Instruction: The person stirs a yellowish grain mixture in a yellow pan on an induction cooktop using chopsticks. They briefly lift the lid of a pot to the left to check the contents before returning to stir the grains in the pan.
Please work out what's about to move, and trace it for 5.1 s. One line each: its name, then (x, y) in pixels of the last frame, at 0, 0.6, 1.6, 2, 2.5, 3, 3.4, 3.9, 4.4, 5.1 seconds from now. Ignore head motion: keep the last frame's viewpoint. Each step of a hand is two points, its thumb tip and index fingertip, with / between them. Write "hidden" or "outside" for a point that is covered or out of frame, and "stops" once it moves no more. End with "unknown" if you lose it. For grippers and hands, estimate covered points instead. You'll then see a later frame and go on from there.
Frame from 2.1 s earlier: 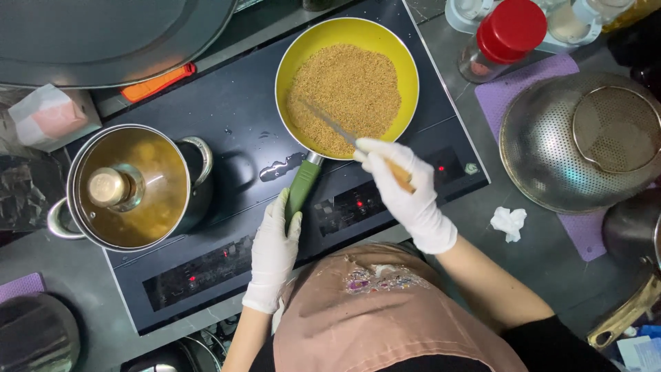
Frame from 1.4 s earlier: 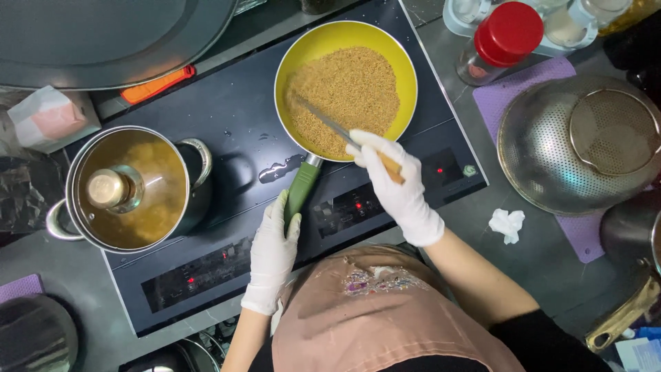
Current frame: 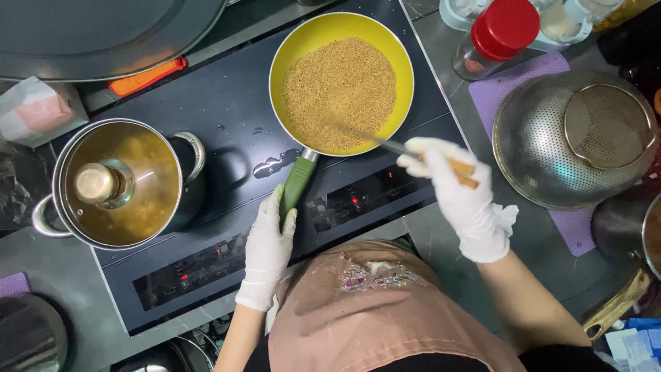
metal chopsticks with wooden handles: (403, 152) (407, 140) (438, 109) (405, 152) (400, 121) (409, 109) (343, 142) (347, 121) (389, 123) (370, 138)
right hand: (427, 151)/(413, 145) (411, 125)/(406, 127) (447, 111)/(447, 95) (413, 152)/(410, 139) (406, 135)/(404, 116) (419, 125)/(419, 108) (353, 161)/(347, 144) (354, 139)/(347, 120) (396, 146)/(392, 126) (380, 158)/(375, 139)

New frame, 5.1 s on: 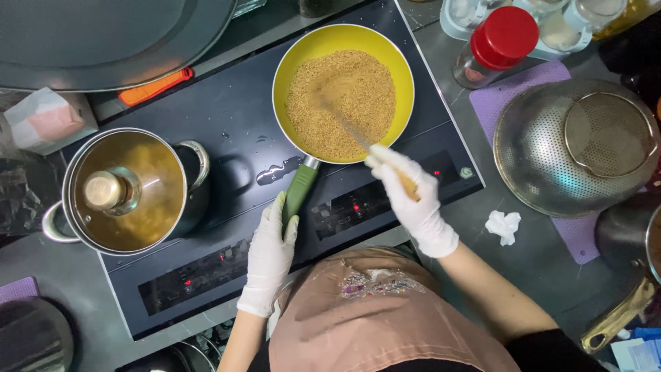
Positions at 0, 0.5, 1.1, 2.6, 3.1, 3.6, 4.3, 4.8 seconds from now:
metal chopsticks with wooden handles: (369, 148) (378, 112) (421, 132) (416, 145) (421, 136) (414, 91) (378, 99) (393, 115)
right hand: (379, 167)/(374, 149) (384, 135)/(381, 114) (436, 149)/(430, 130) (440, 128)/(422, 130) (438, 144)/(422, 132) (423, 102)/(420, 85) (384, 107)/(384, 91) (407, 122)/(410, 108)

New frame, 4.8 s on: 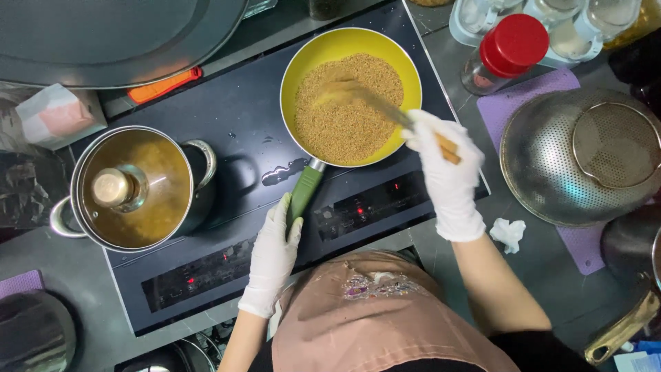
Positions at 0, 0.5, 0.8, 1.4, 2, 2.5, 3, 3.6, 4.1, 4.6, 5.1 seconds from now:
metal chopsticks with wooden handles: (402, 120) (363, 149) (395, 124) (405, 151) (408, 165) (387, 181) (412, 146) (400, 126) (387, 116) (396, 142) (364, 164)
right hand: (415, 127)/(419, 114) (369, 165)/(368, 150) (405, 139)/(400, 122) (421, 162)/(416, 147) (425, 172)/(415, 159) (391, 182)/(388, 170) (415, 163)/(410, 146) (404, 147)/(400, 131) (393, 133)/(392, 114) (409, 152)/(405, 136) (376, 181)/(372, 164)

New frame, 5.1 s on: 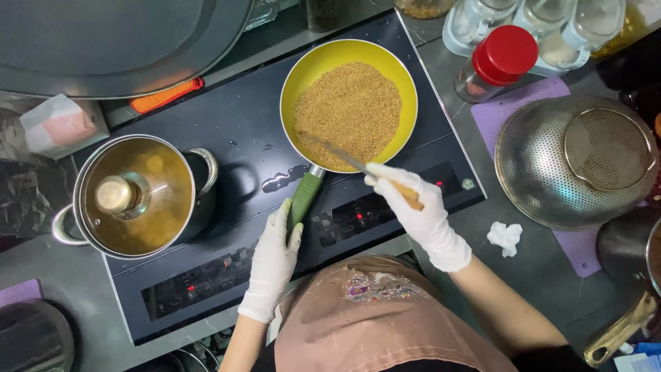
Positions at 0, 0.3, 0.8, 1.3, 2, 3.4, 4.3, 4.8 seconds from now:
metal chopsticks with wooden handles: (362, 168) (392, 125) (409, 131) (411, 154) (448, 146) (392, 138) (358, 148) (360, 159)
right hand: (374, 185)/(370, 169) (397, 143)/(395, 125) (415, 148)/(415, 129) (434, 169)/(426, 153) (449, 144)/(449, 133) (392, 156)/(386, 140) (368, 161)/(362, 146) (371, 166)/(365, 155)

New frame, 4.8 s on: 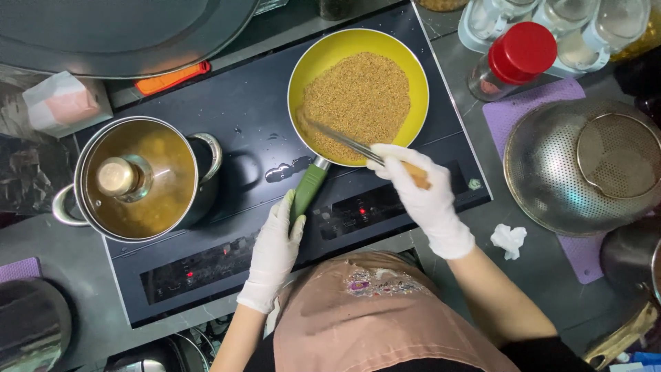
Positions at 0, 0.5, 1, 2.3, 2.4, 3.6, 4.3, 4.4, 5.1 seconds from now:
metal chopsticks with wooden handles: (369, 153) (383, 142) (429, 142) (428, 145) (414, 157) (406, 122) (382, 112) (359, 137) (364, 165)
right hand: (380, 161)/(374, 149) (384, 160)/(381, 145) (439, 160)/(436, 141) (433, 165)/(431, 146) (418, 177)/(414, 156) (413, 142)/(414, 124) (387, 136)/(386, 116) (368, 154)/(362, 136) (370, 183)/(369, 165)

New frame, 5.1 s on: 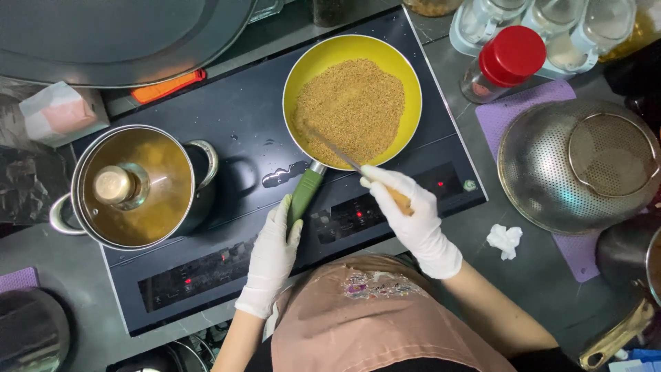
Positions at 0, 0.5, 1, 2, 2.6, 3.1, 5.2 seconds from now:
metal chopsticks with wooden handles: (358, 168) (367, 138) (408, 142) (429, 161) (437, 151) (385, 174) (508, 150)
left hand: (299, 223)/(287, 196) (299, 224)/(288, 196) (299, 223)/(288, 196) (300, 222)/(289, 195) (300, 223)/(289, 195) (300, 222)/(290, 195) (453, 211)/(458, 214)
right hand: (364, 186)/(363, 169) (370, 161)/(367, 145) (414, 164)/(412, 145) (445, 173)/(440, 159) (460, 153)/(451, 144) (395, 183)/(393, 170) (536, 199)/(542, 211)

